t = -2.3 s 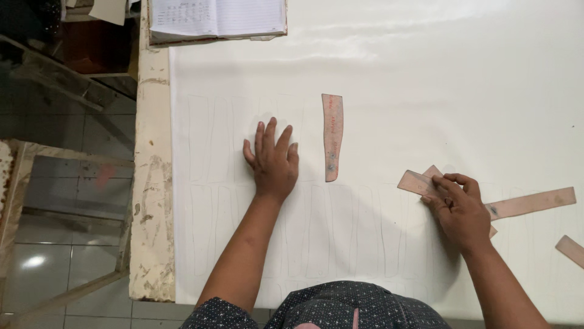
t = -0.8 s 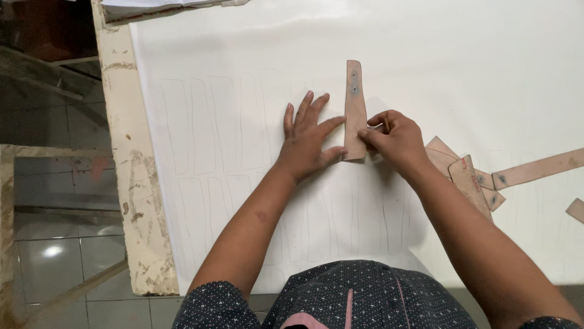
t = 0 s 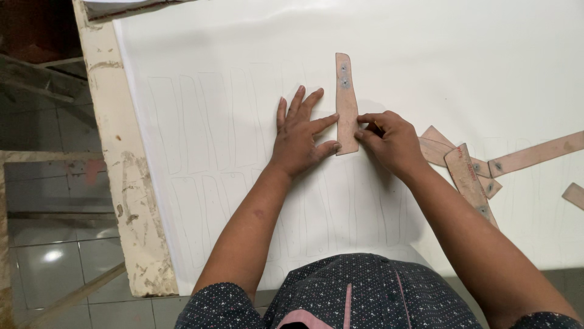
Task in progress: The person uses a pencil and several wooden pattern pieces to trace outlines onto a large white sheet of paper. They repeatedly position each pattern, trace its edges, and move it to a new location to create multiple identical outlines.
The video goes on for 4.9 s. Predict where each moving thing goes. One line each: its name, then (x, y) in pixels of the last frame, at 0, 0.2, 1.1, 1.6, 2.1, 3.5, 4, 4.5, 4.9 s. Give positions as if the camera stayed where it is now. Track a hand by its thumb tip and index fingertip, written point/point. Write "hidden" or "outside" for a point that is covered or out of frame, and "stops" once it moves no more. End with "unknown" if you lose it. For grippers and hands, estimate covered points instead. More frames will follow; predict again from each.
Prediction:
thin yellow pencil: hidden hidden hidden hidden hidden (365, 145) (352, 158) (368, 80) (367, 66)
left hand: (341, 149)/(340, 121) (341, 150)/(340, 121) (340, 150)/(337, 120) (361, 164)/(359, 132) (370, 173)/(371, 153) (348, 145)/(343, 110) stops
right hand: (359, 133)/(360, 121) (359, 134)/(359, 121) (361, 141)/(359, 120) (349, 112)/(350, 111) (334, 145)/(337, 144) (369, 145)/(370, 145) (355, 159)/(353, 156) (365, 81)/(365, 79) (358, 66)/(359, 67)

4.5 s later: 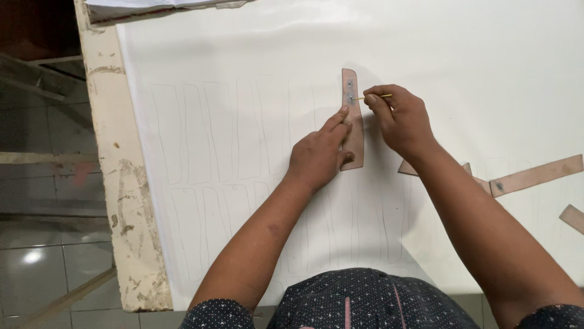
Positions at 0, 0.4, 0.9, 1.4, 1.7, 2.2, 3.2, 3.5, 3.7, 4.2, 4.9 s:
tapered wooden pattern piece with two holes: (354, 119) (353, 119) (353, 120) (348, 121) (348, 121) (348, 121) (396, 117) (401, 114) (382, 112) (375, 116) (371, 114)
thin yellow pencil: (374, 97) (373, 83) (370, 89) hidden hidden hidden hidden (423, 110) (408, 107) (401, 126) (398, 125)
left hand: (350, 160)/(347, 129) (351, 159)/(348, 129) (350, 159)/(347, 129) (207, 136)/(188, 122) (261, 145)/(251, 128) (296, 149)/(289, 130) (343, 161)/(346, 138) (347, 155)/(348, 139) (348, 151)/(348, 141) (371, 157)/(365, 110) (367, 155)/(361, 108)
right hand: (371, 98)/(370, 95) (365, 82)/(365, 83) (371, 87)/(367, 83) (429, 179)/(437, 157) (449, 155)/(460, 146) (446, 154)/(450, 148) (419, 107)/(410, 102) (411, 116)/(411, 109) (398, 116)/(398, 108) (383, 141)/(386, 114) (380, 140)/(383, 114)

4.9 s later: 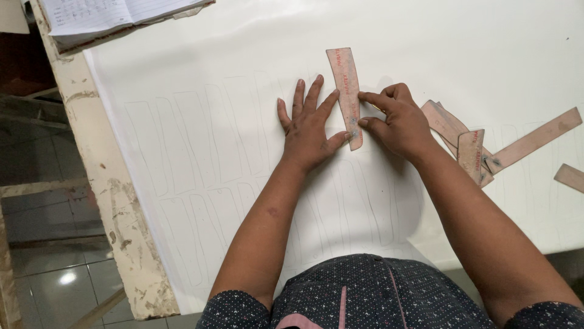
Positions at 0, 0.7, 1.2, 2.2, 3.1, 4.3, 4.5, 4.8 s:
thin yellow pencil: (377, 106) (375, 107) (376, 108) (358, 84) (337, 41) (368, 152) (365, 153) (363, 146)
left hand: (350, 141)/(338, 94) (351, 141)/(340, 94) (352, 141)/(340, 95) (354, 150)/(356, 120) (363, 140)/(360, 128) (354, 137)/(356, 105) (352, 140)/(355, 109) (345, 114)/(353, 112)
right hand: (361, 124)/(361, 97) (361, 124)/(361, 97) (361, 124)/(361, 96) (352, 93)/(353, 92) (330, 36)/(332, 36) (370, 159)/(372, 153) (367, 160)/(367, 154) (361, 149)/(362, 143)

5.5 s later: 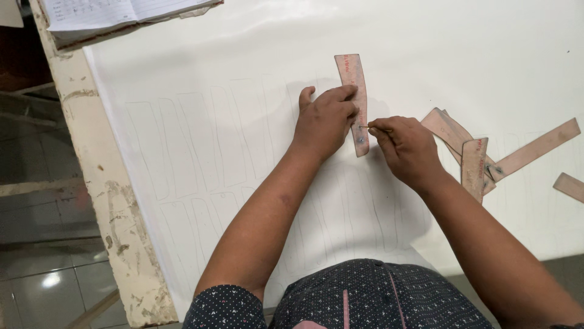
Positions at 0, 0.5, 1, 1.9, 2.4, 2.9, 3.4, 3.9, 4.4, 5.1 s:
tapered wooden pattern piece with two holes: (358, 104) (356, 103) (320, 86) (381, 102) (378, 101) (378, 102) (378, 103) (377, 101) (375, 95) (382, 99)
thin yellow pencil: (377, 129) (374, 145) (388, 133) (411, 111) (408, 114) (411, 119) (411, 120) (406, 102) (382, 103) (382, 41)
left hand: (351, 119)/(354, 116) (357, 118)/(353, 117) (318, 114)/(297, 91) (371, 140)/(363, 108) (373, 139)/(370, 109) (373, 140)/(369, 110) (373, 142)/(370, 113) (377, 140)/(378, 128) (390, 152)/(379, 125) (383, 146)/(384, 139)
right hand: (373, 131)/(373, 127) (372, 149)/(373, 144) (439, 128)/(438, 111) (390, 119)/(398, 114) (397, 121)/(392, 110) (392, 128)/(392, 112) (392, 130)/(392, 112) (401, 110)/(396, 108) (373, 112)/(375, 113) (374, 34)/(373, 34)

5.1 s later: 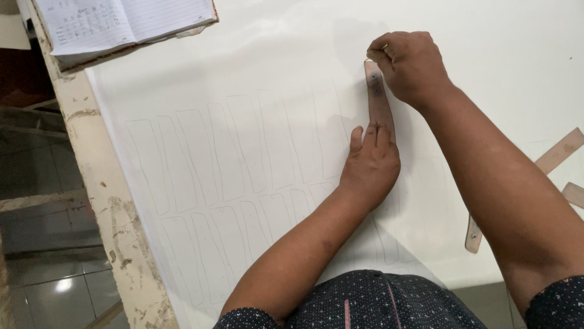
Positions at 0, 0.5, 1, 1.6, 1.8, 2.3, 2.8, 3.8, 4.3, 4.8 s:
thin yellow pencil: (376, 54) (402, 127) (402, 160) (382, 164) (381, 130) (398, 80) (394, 63) (415, 135) (411, 133) (407, 134)
left hand: (382, 156)/(382, 148) (375, 153)/(380, 152) (375, 150)/(378, 127) (369, 129)/(377, 129) (370, 128)/(375, 132) (376, 137)/(373, 132) (376, 137)/(375, 130) (243, 138)/(230, 119) (227, 150)/(219, 137) (266, 147)/(258, 130)
right hand: (368, 47)/(367, 47) (405, 127)/(405, 126) (403, 160)/(402, 158) (383, 166)/(384, 162) (381, 136)/(380, 134) (391, 75)/(388, 72) (384, 60)/(384, 64) (408, 135)/(411, 133) (406, 135)/(410, 132) (401, 136)/(405, 130)

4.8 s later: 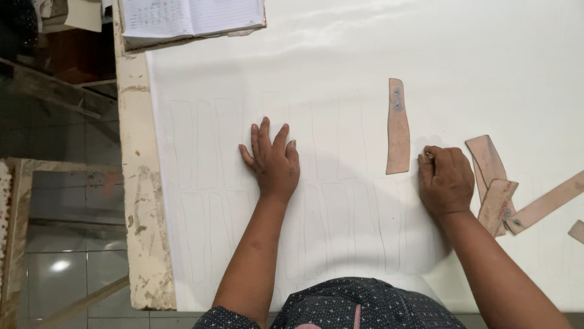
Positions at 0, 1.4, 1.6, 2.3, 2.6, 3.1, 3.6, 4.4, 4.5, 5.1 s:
tapered wooden pattern piece with two holes: (398, 127) (398, 127) (398, 127) (398, 127) (398, 127) (409, 129) (346, 167) stops
thin yellow pencil: (429, 154) (429, 154) (429, 155) (428, 156) (430, 156) (397, 170) (366, 184) (404, 190) (423, 179) (433, 169)
left hand: (291, 146)/(286, 130) (253, 142)/(248, 128) (260, 143)/(255, 132) (337, 157)/(333, 137) (344, 158)/(341, 140) (343, 159)/(339, 138) (286, 150)/(268, 127) (205, 168)/(166, 162) stops
right hand: (422, 154)/(428, 150) (423, 157)/(429, 153) (423, 157)/(428, 153) (423, 157)/(427, 152) (423, 157)/(428, 152) (390, 170)/(415, 146) (357, 195)/(363, 166) (403, 166)/(389, 166) (433, 156)/(406, 169) (419, 166)/(418, 161)

